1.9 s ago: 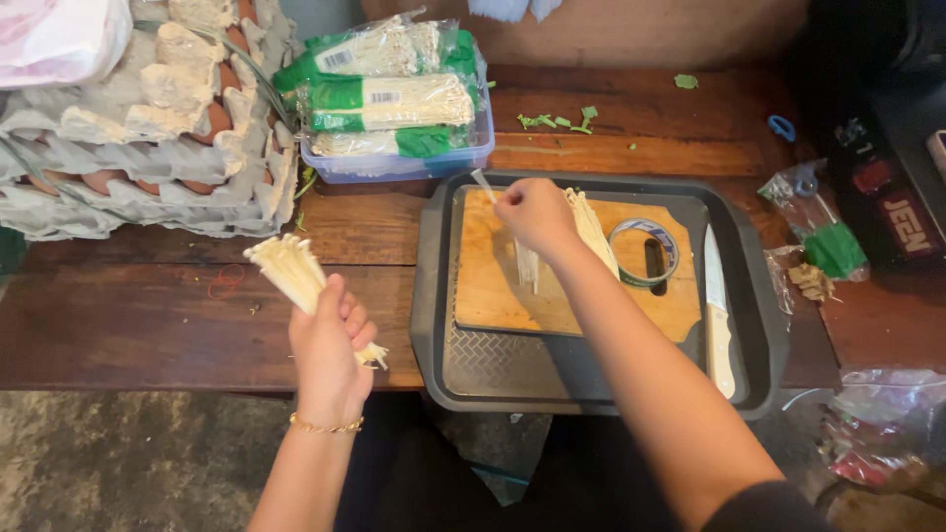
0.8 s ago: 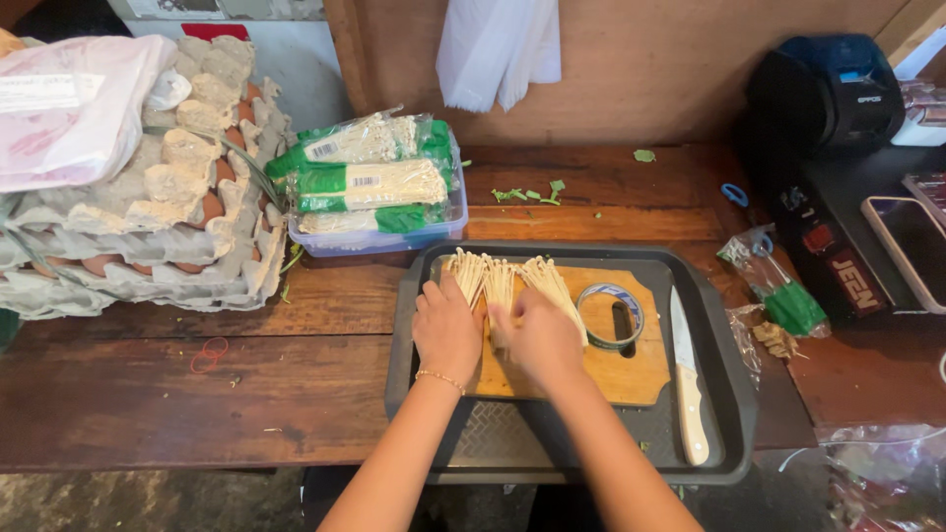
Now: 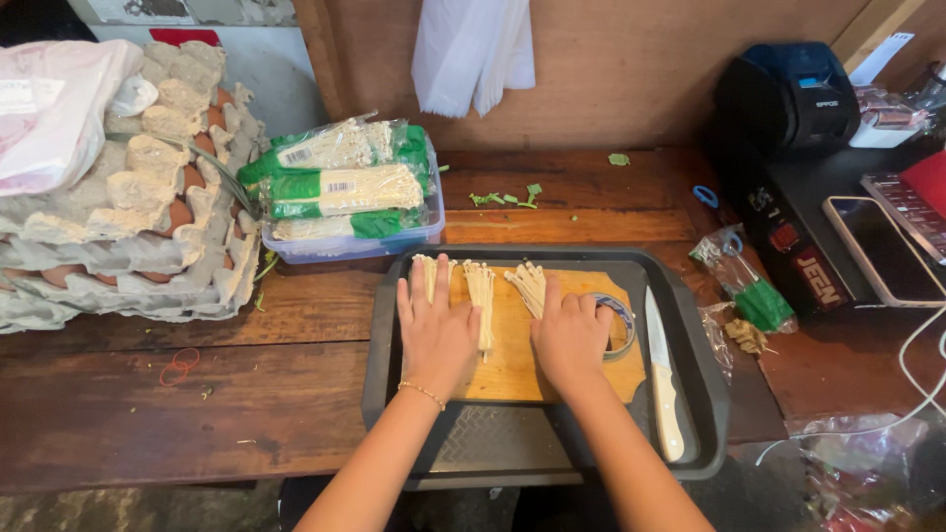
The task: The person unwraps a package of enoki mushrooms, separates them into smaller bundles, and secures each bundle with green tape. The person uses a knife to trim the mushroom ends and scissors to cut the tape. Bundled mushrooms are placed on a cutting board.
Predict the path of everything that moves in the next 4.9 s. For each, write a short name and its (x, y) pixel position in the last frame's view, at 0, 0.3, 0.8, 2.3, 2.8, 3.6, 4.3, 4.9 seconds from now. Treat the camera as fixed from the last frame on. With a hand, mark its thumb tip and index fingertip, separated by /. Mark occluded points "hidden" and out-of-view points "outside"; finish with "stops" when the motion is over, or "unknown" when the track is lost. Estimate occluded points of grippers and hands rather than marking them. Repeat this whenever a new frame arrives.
enoki mushroom bundle: (534, 293) (537, 297) (537, 307) (459, 341) (383, 360) (337, 348) (571, 284) (573, 300)
thin enoki mushroom bundle: hidden hidden hidden (527, 328) (554, 311) (526, 303) stops
green tape roll: (610, 325) (610, 325) (610, 325) (610, 325) (610, 325) (605, 329) (705, 330) (688, 378)
left hand: (479, 311)/(463, 308) (494, 317)/(470, 300) (506, 331)/(503, 309) (488, 339)/(499, 322) (387, 332)/(392, 348) (347, 322)/(351, 334) (568, 310)/(550, 271) (629, 318)/(615, 279)
right hand: (536, 321)/(555, 273) (544, 334)/(564, 270) (527, 330)/(544, 280) (510, 349)/(494, 334) (540, 308)/(532, 314) (590, 361)/(612, 321) (691, 359)/(699, 349) (715, 374)/(693, 369)

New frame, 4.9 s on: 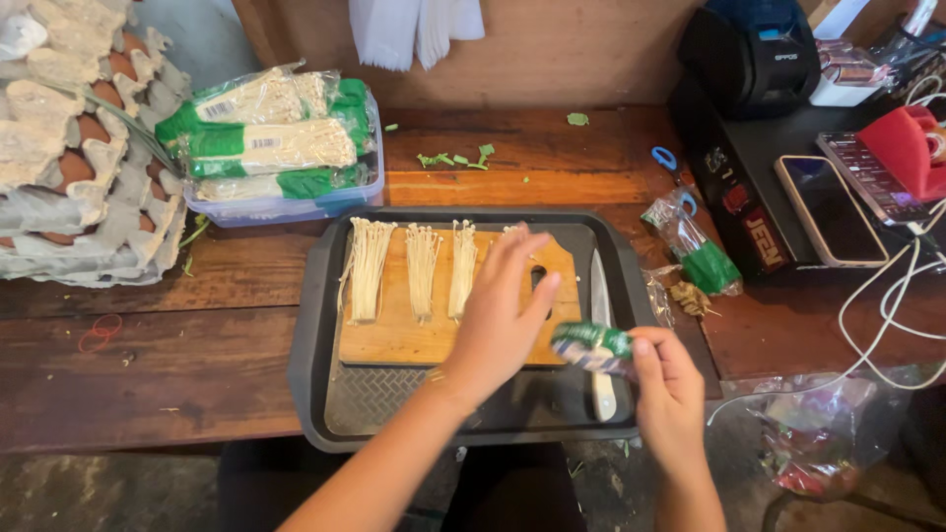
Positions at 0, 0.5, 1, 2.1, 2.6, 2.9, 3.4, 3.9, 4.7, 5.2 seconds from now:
green tape roll: (594, 347) (447, 373) (422, 363) (441, 380) (444, 386) (447, 375) (454, 366) (446, 361) (451, 357) (448, 364)
left hand: (552, 287)/(541, 247) (419, 381)/(453, 377) (404, 368)/(428, 367) (422, 405)/(431, 414) (428, 402)/(445, 416) (430, 398)/(448, 407) (434, 394)/(451, 397) (432, 380)/(450, 387) (411, 379)/(412, 364) (414, 383)/(402, 365)
right hand: (641, 343)/(622, 340) (509, 325)/(503, 356) (488, 329)/(458, 326) (497, 343)/(491, 355) (500, 341)/(494, 359) (500, 337)/(491, 348) (501, 327)/(495, 340) (496, 321)/(489, 335) (524, 319)/(505, 327) (516, 321)/(501, 333)

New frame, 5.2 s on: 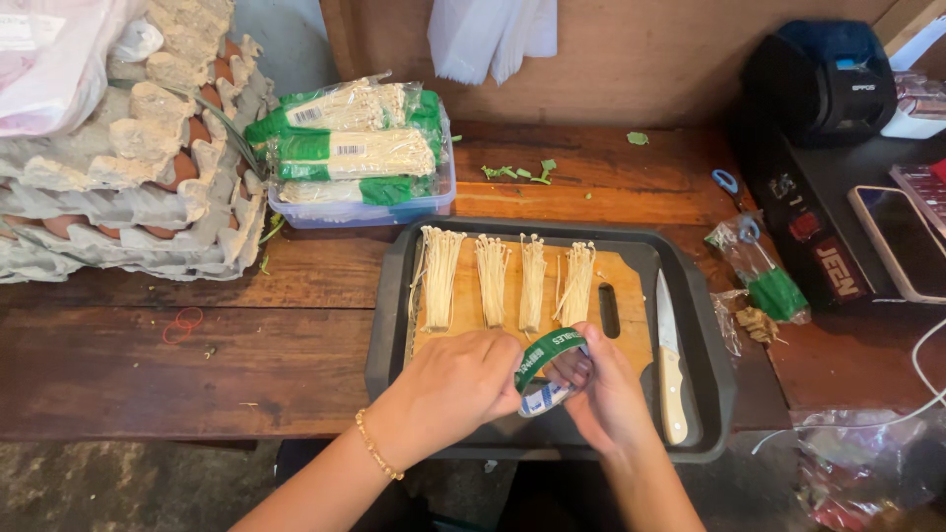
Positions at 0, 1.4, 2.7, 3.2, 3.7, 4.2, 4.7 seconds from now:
green tape roll: (551, 371) (540, 380) (544, 382) (536, 378) (553, 385) (542, 370) (597, 334)
left hand: (509, 387)/(501, 369) (497, 382)/(493, 367) (505, 380)/(526, 341) (500, 399)/(519, 357) (525, 401)/(521, 374) (501, 357)/(496, 342) (522, 415)/(523, 410)
right hand: (594, 331)/(578, 342) (574, 321)/(557, 354) (576, 324)/(560, 353) (570, 317)/(553, 349) (593, 326)/(573, 358) (521, 425)/(531, 388) (580, 377)/(598, 363)

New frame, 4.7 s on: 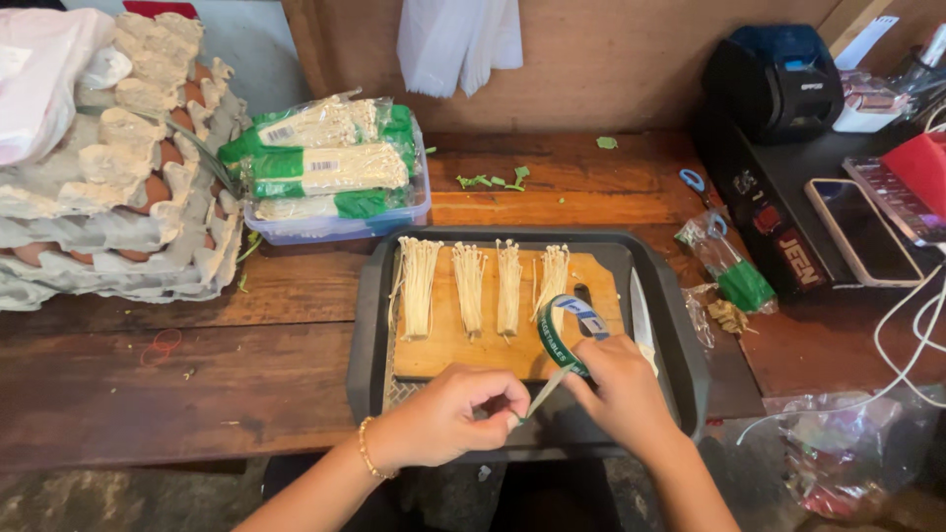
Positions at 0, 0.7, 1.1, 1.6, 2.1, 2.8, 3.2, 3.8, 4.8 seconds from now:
green tape roll: (573, 337) (586, 309) (576, 305) (570, 281) (564, 279) (562, 298) (576, 313) (587, 331) (564, 311)
blue-handled scissors: (702, 201) (702, 201) (702, 201) (707, 221) (597, 201) (618, 200) (646, 249) (592, 310) (584, 310)
left hand: (503, 418)/(504, 414) (473, 332)/(474, 331) (462, 309)/(456, 301) (448, 307)/(444, 299) (450, 312)/(445, 304) (446, 318)/(440, 310) (449, 318)/(443, 310) (456, 308)/(454, 301) (461, 304)/(456, 303)
right hand: (559, 379)/(576, 365) (563, 331)/(577, 323) (661, 207)/(672, 192) (672, 193)/(673, 182) (600, 221)/(617, 204) (625, 216)/(634, 189) (647, 273)/(649, 248) (618, 309)/(590, 293) (612, 319)/(595, 294)

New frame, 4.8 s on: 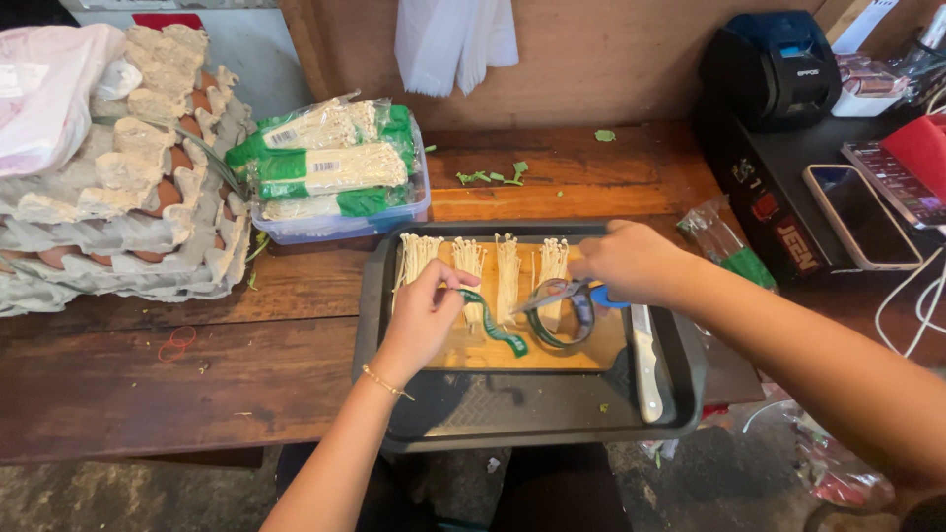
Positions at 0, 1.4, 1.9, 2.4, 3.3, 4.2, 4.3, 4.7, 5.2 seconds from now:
thick enoki mushroom bundle: (415, 262) (415, 262) (425, 271) (428, 267) (397, 297) (506, 317) (516, 322) (536, 353) (533, 373)
blue-handled scissors: (576, 293) (614, 274) stops
strip of green tape: (495, 325) (416, 372) (532, 387) (545, 400) (496, 400) (477, 366) (480, 370) (494, 369) (484, 377)
left hand: (456, 289)/(451, 289) (404, 370)/(395, 365) (452, 305)/(406, 287) (411, 292)/(407, 294) (407, 326)/(403, 336) (475, 378)/(467, 333) (480, 377)/(478, 334) (481, 363)/(505, 329) (476, 377)/(510, 343)
right hand: (607, 302)/(590, 278) (438, 377)/(433, 377) (535, 384)/(539, 392) (546, 397)/(549, 405) (496, 394)/(498, 401) (482, 361)/(484, 357) (488, 365)/(491, 356) (500, 383)/(505, 354) (492, 378)/(489, 356)

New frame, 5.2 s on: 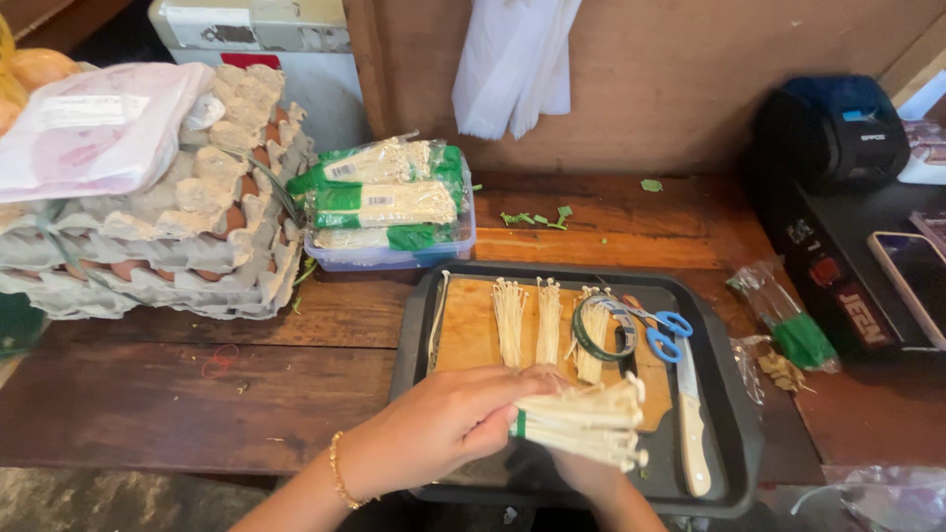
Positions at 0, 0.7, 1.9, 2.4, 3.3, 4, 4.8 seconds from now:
thick enoki mushroom bundle: (569, 423) (564, 493) (523, 406) (529, 401) (533, 417) (516, 404) (513, 390)
strip of green tape: (519, 423) (538, 424) (506, 375) (505, 376) (516, 399) (536, 387) (543, 371)
left hand: (515, 424)/(552, 391) (521, 498)/(523, 478) (499, 408)/(505, 388) (496, 417)/(510, 394) (503, 434)/(502, 416) (502, 406)/(493, 396) (511, 376)/(511, 376)
right hand: (523, 423)/(522, 400) (542, 440)/(548, 424) (562, 413)/(523, 372) (518, 432)/(528, 389) (542, 378)/(517, 409) (525, 413)/(523, 395) (536, 381)/(540, 370)

